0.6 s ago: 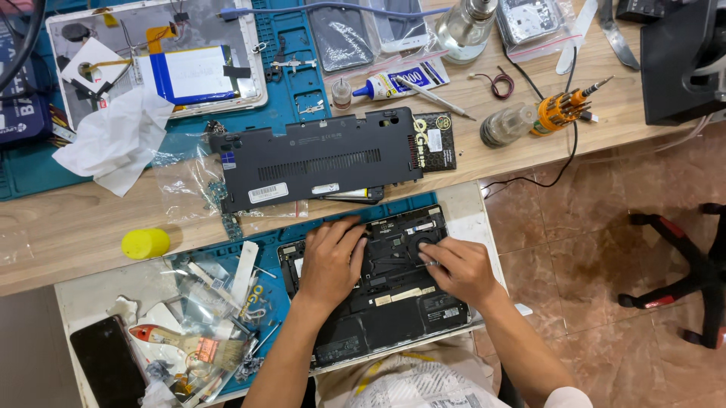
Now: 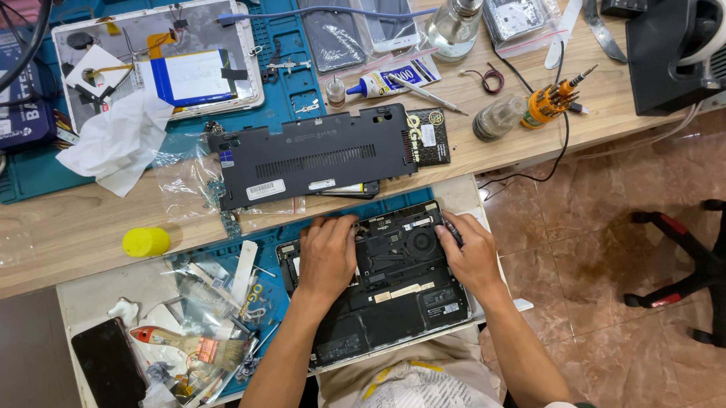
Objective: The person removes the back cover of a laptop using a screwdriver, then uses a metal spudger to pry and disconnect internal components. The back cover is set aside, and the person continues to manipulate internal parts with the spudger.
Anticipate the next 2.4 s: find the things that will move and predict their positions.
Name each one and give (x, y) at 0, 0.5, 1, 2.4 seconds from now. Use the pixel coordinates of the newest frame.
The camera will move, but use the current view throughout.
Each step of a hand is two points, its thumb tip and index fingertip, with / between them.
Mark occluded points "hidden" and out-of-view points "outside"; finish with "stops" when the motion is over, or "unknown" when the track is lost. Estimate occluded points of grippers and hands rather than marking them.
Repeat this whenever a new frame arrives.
small dark-handled screwdriver: (453, 232) (466, 231) (470, 231) (455, 229)
left hand: (351, 233)/(357, 219) (349, 233)/(356, 227) (348, 239)/(363, 227) (342, 249)/(365, 236)
right hand: (438, 225)/(442, 212) (450, 221)/(449, 214) (453, 219)/(451, 213) (441, 223)/(441, 212)

